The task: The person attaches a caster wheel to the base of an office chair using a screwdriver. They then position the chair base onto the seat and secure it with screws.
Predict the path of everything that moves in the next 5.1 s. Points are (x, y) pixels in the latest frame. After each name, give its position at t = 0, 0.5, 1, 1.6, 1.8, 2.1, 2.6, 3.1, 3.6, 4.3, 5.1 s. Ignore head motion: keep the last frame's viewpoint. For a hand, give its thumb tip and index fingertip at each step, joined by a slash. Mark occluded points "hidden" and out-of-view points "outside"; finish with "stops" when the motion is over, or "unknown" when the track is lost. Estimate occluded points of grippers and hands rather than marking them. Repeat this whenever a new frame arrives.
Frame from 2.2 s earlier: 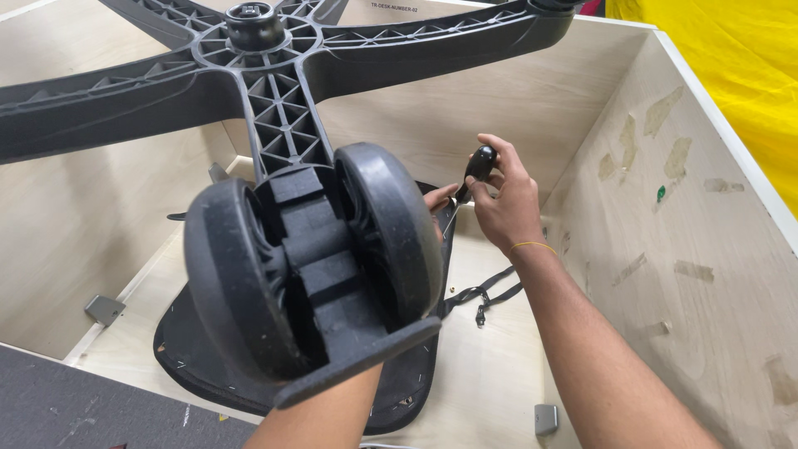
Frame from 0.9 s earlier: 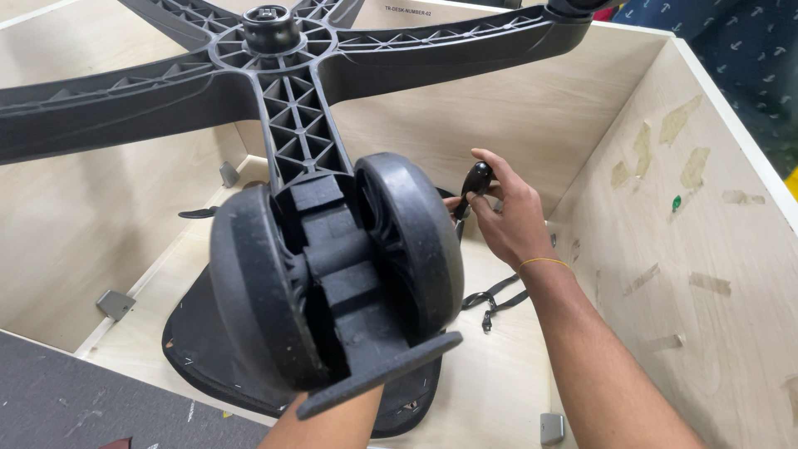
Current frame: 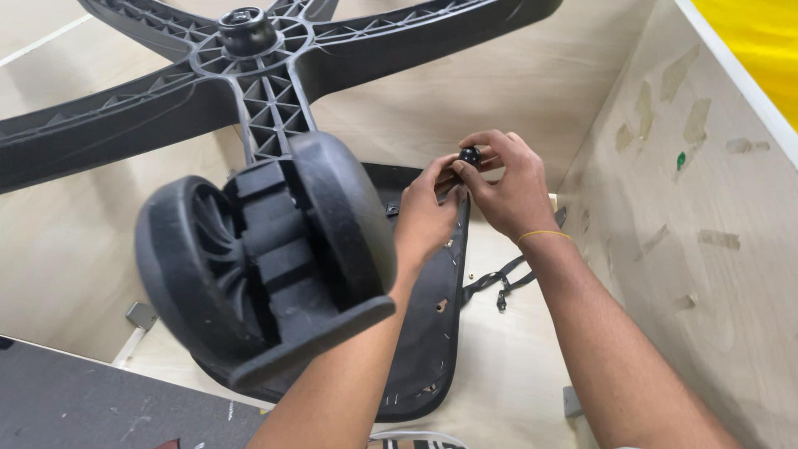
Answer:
left hand: (463, 189)/(458, 158) (465, 186)/(461, 149) (463, 189)/(459, 161) (467, 185)/(461, 159) (465, 182)/(455, 160) (459, 185)/(456, 158) (462, 187)/(462, 152) (465, 185)/(465, 151) (468, 184)/(471, 152) (469, 183)/(477, 153) (470, 185)/(477, 157)

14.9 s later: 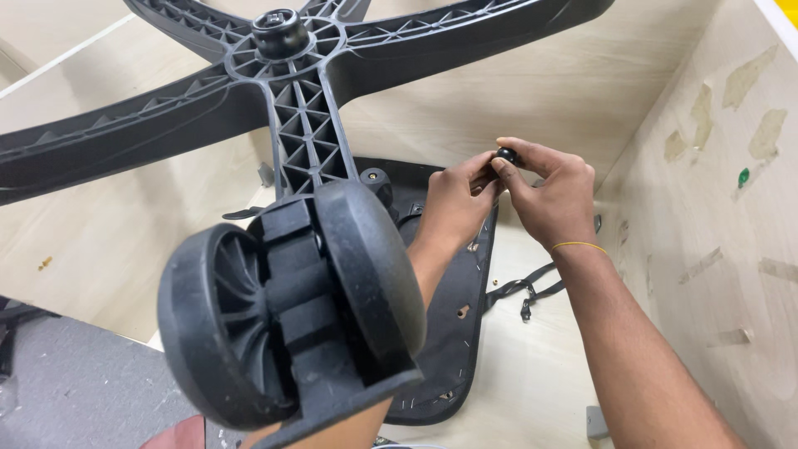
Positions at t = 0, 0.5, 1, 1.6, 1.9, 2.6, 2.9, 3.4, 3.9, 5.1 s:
black-handled screwdriver: (497, 175) (502, 184) (512, 185) (506, 180) stops
left hand: (503, 173)/(497, 148) (510, 190)/(512, 168) (521, 192)/(522, 171) (522, 188)/(499, 163) (513, 185)/(506, 154) (522, 187)/(512, 160) (526, 188)/(513, 154) (502, 182)/(507, 144) (514, 188)/(504, 144) (520, 188)/(505, 156)
right hand: (497, 162)/(503, 137) (510, 164)/(514, 148) (522, 163)/(538, 159) (516, 162)/(512, 145) (516, 157)/(510, 138) (518, 161)/(516, 150) (510, 169)/(510, 147) (514, 168)/(506, 144) (508, 168)/(513, 132) (512, 161)/(513, 132)

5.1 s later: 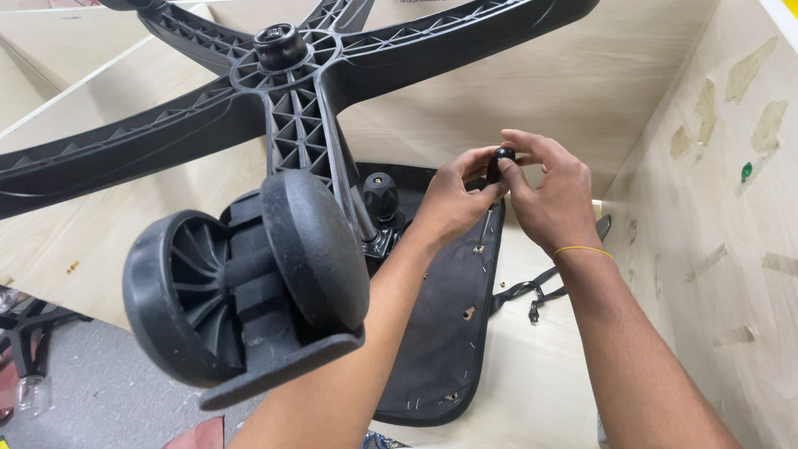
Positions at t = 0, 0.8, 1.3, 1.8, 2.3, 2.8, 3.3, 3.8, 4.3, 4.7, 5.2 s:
left hand: (512, 186)/(499, 155) (517, 194)/(502, 162) (509, 184)/(503, 163) (504, 186)/(504, 160) (503, 186)/(500, 159) (508, 181)/(503, 153) (508, 183)/(501, 155) (504, 187)/(499, 155) (499, 184)/(500, 143) (508, 193)/(496, 168) (500, 193)/(489, 171)
right hand: (502, 159)/(502, 132) (504, 174)/(506, 152) (503, 169)/(508, 150) (509, 162)/(506, 141) (502, 162)/(504, 143) (505, 166)/(505, 144) (500, 171)/(500, 142) (499, 167)/(499, 142) (497, 171)/(493, 143) (490, 177)/(486, 159) (487, 180)/(487, 157)

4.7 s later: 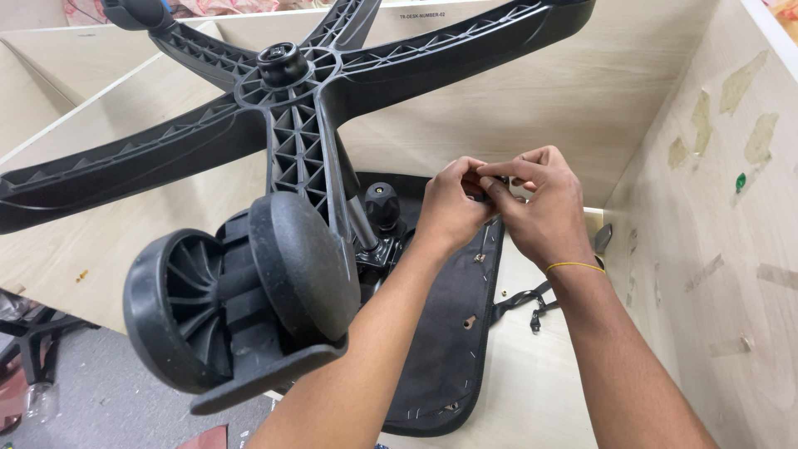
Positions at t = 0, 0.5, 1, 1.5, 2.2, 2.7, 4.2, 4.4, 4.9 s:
left hand: (506, 200)/(495, 175) (499, 200)/(488, 178) (497, 200)/(483, 177) (499, 199)/(484, 174) (507, 195)/(489, 151) (505, 198)/(498, 174) (509, 198)/(503, 164) (504, 203)/(486, 177) (506, 203)/(486, 180)
right hand: (488, 185)/(484, 167) (485, 187)/(485, 164) (485, 189)/(484, 162) (484, 185)/(486, 163) (496, 176)/(489, 146) (496, 176)/(493, 150) (506, 167)/(504, 144) (491, 180)/(495, 156) (491, 184)/(495, 158)

